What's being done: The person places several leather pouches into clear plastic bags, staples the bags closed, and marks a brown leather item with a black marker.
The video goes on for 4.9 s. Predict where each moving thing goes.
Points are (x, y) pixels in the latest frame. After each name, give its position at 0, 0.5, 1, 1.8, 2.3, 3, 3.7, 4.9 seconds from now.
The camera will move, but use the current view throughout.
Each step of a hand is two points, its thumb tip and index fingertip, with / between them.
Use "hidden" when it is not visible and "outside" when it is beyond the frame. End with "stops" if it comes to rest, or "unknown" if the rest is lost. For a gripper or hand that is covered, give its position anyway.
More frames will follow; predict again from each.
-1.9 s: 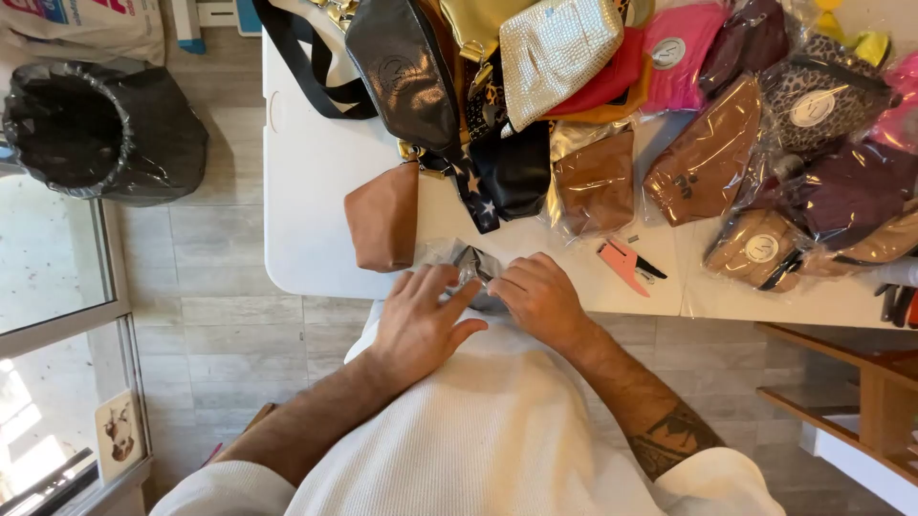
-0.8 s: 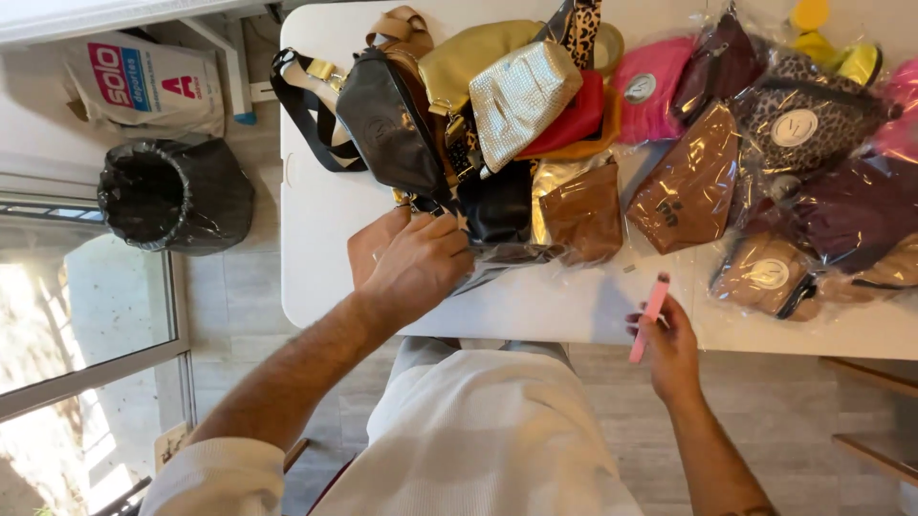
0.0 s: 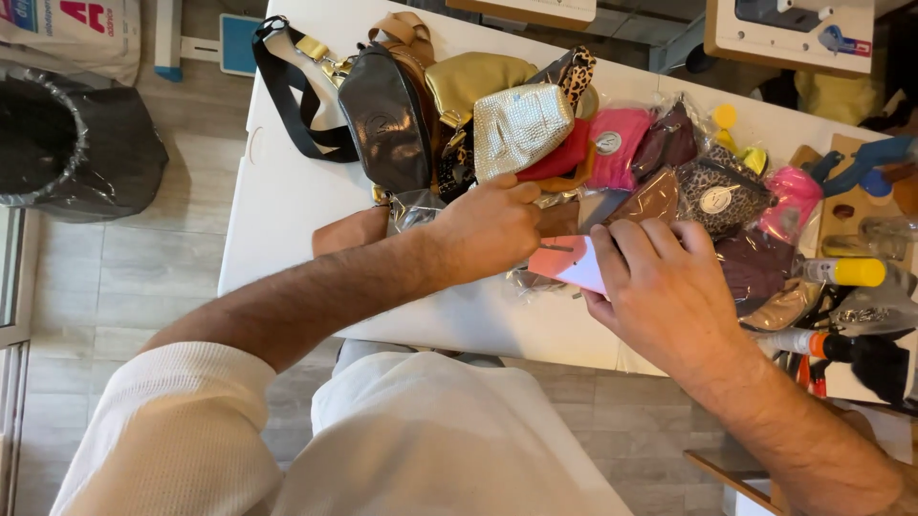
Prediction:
dark pouch in clear plastic bag: (419, 212) (414, 214) (420, 208) (486, 225) (440, 282) (563, 259) (731, 172) (731, 172)
pink stapler: (569, 261) (565, 251) (569, 253) (577, 321) (558, 319) (566, 324) (575, 329) (575, 329)
brown pouch in clear plastic bag: (559, 216) (559, 216) (559, 216) (559, 216) (559, 216) (559, 216) (559, 216) (548, 239)
left hand: (531, 229)/(519, 239) (530, 222)/(519, 232) (539, 221)/(527, 231) (501, 258)/(489, 270) (447, 328)/(443, 333) (495, 373)/(490, 341) (367, 268)/(307, 267) (480, 303)/(487, 272)
right hand: (601, 276)/(599, 235) (594, 264)/(594, 222) (596, 263)/(617, 220) (562, 327)/(584, 327) (546, 331)/(575, 317) (601, 277)/(610, 268) (521, 353)/(518, 353) (557, 269)/(571, 278)

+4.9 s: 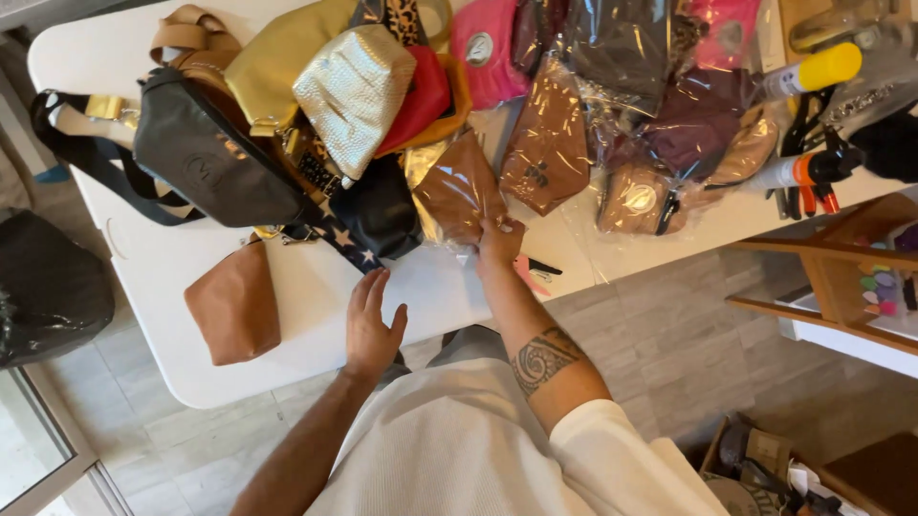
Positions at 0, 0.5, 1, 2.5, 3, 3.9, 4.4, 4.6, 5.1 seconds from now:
brown pouch in clear plastic bag: (460, 189) (624, 162) (680, 72) stops
empty clear plastic bag: hidden (456, 180) (451, 175) (342, 304) (309, 306) (340, 273) (299, 290) (300, 297) (262, 317)
left hand: (399, 304)/(389, 272) (469, 267)/(473, 242) (467, 222)/(468, 223) (315, 347)/(280, 324) (339, 352)/(339, 338) (385, 325)/(389, 331) (416, 354)/(424, 342) (401, 403)/(395, 383) (167, 294)/(176, 291)
right hand: (484, 217)/(506, 217) (646, 211)/(655, 215) (610, 226)/(612, 230) (381, 290)/(382, 255) (313, 355)/(337, 345) (375, 268)/(370, 245) (294, 256)/(265, 257) (295, 270)/(239, 244) (282, 270)/(221, 254)

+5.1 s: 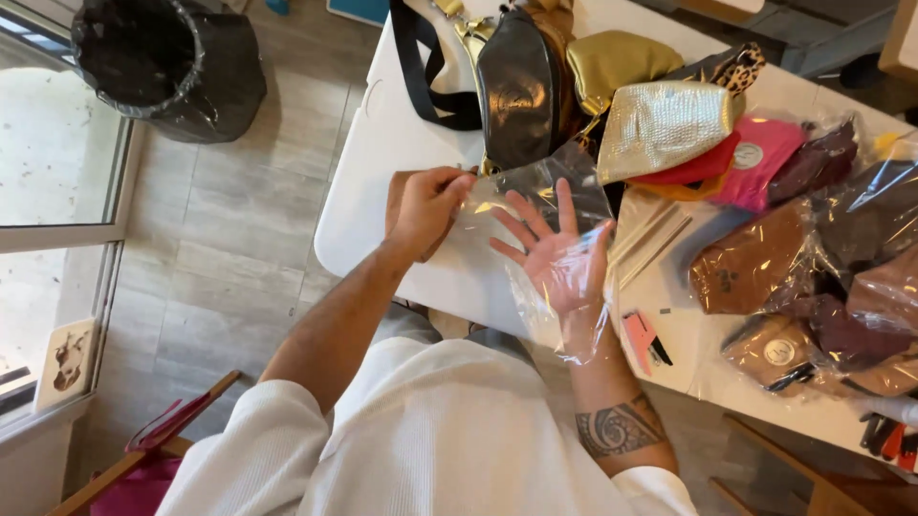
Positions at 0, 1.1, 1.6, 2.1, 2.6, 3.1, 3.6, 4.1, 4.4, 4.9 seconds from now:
empty clear plastic bag: (542, 244) (501, 193) (500, 205) (437, 184) (356, 184) (359, 153) (437, 197) (433, 204) stops
tan leather pouch: (406, 212) (406, 212) (406, 212) (406, 212) (406, 212) (432, 225) (550, 295) (606, 303) (591, 319) (571, 346)
left hand: (469, 175)/(472, 176) (444, 87)/(427, 114) (465, 122)/(444, 149) (428, 251)/(428, 218) (271, 173)/(275, 145) (299, 162)/(302, 156) (475, 269)/(476, 236) (619, 362)/(621, 356) (585, 368)/(617, 364) (558, 390)/(568, 336)
right hand: (617, 224)/(566, 179) (592, 240)/(515, 211) (585, 265)/(572, 262) (446, 238)/(421, 245) (435, 212)/(468, 217) (442, 220)/(458, 200) (577, 292)/(599, 268) (728, 332)/(628, 289) (612, 354)/(593, 309) (575, 392)/(580, 344)

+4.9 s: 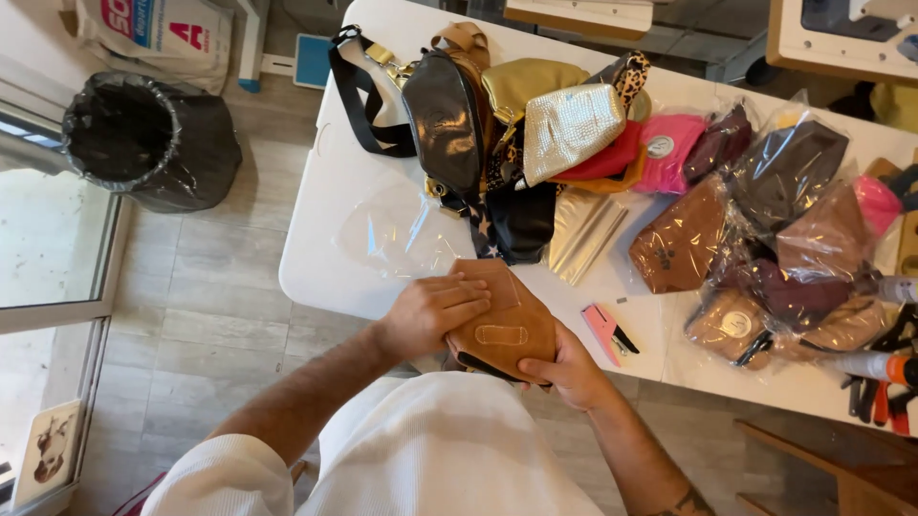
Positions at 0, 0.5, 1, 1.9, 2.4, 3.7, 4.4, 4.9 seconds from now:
tan leather pouch: (502, 321) (493, 315) (477, 322) (714, 387) (855, 408) outside outside outside
left hand: (479, 352)/(489, 305) (466, 320)/(480, 303) (455, 327)/(456, 268) (700, 388)/(699, 329) (841, 408)/(856, 347) outside outside outside
right hand: (516, 368)/(515, 322) (506, 376)/(520, 333) (492, 328)/(523, 309) (747, 407)/(749, 408) (888, 454)/(886, 457) outside outside outside

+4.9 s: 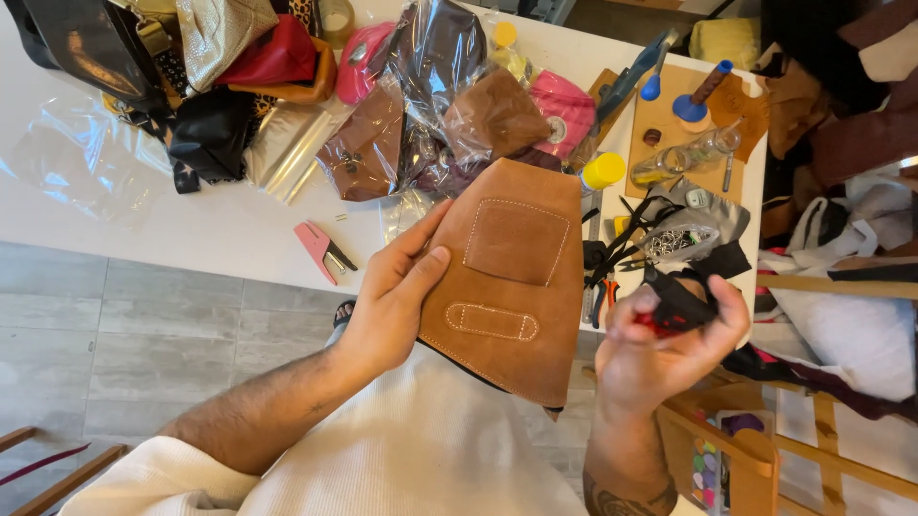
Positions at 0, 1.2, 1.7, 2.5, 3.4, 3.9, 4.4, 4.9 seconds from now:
tan leather pouch: (506, 282) (455, 219) (510, 264) (495, 289) (488, 293) stops
black marker-like torch lighter: (677, 298) (573, 299) (623, 252) (557, 360) (529, 339) (565, 345) (527, 333) (621, 310)
left hand: (444, 249)/(450, 202) (439, 273)/(409, 216) (380, 265)/(431, 184) (480, 292)/(471, 222) (445, 257)/(461, 231) (438, 250)/(457, 225) (440, 258)/(456, 230) (440, 251)/(451, 244)
right hand: (636, 305)/(715, 292) (550, 305)/(589, 295) (587, 263)/(621, 232) (548, 397)/(546, 363) (531, 362)/(554, 346) (550, 375)/(578, 348) (530, 354)/(557, 346) (550, 334)/(611, 307)

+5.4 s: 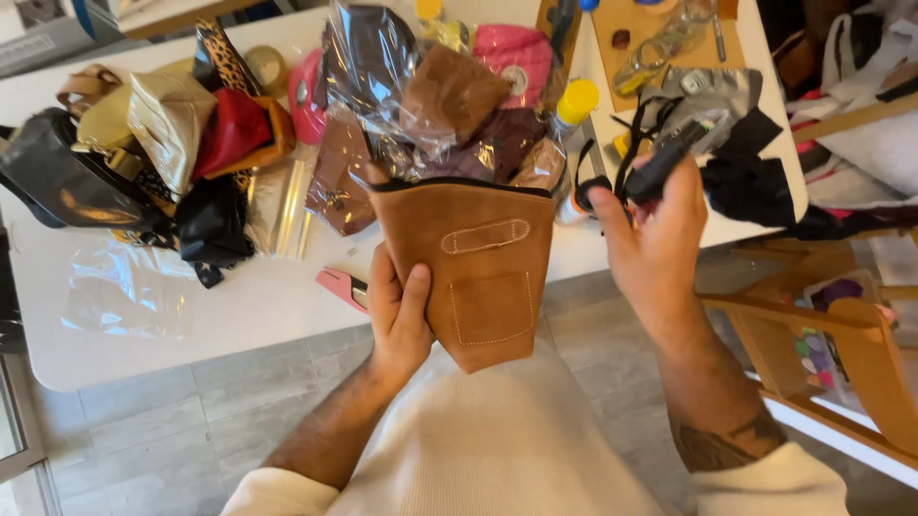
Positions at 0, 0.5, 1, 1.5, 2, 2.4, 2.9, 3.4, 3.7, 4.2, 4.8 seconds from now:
tan leather pouch: (473, 268) (456, 259) (460, 260) (463, 256) (453, 254) (462, 272) (424, 257) (401, 242) (391, 247) (394, 253) (407, 256)
black marker-like torch lighter: (663, 163) (512, 269) (481, 303) (493, 292) (561, 243) (576, 185) (626, 251) (535, 289) (483, 313) (470, 336) (439, 322)
left hand: (411, 267)/(419, 244) (415, 280)/(414, 271) (420, 285)/(421, 275) (423, 281)/(423, 273) (402, 269)/(404, 257) (409, 273)/(410, 260) (371, 249)/(370, 222) (334, 248)/(350, 235) (320, 255)/(338, 236) (330, 261)/(345, 241) (350, 270)/(364, 253)
right hand: (590, 189)/(639, 165) (505, 292)/(516, 277) (478, 330)/(491, 311) (487, 319)/(501, 304) (553, 273)/(552, 258) (515, 217)/(572, 180) (601, 251)/(606, 264) (539, 306)/(522, 315) (490, 337)/(484, 341) (468, 365)/(474, 356) (440, 353)/(477, 342)

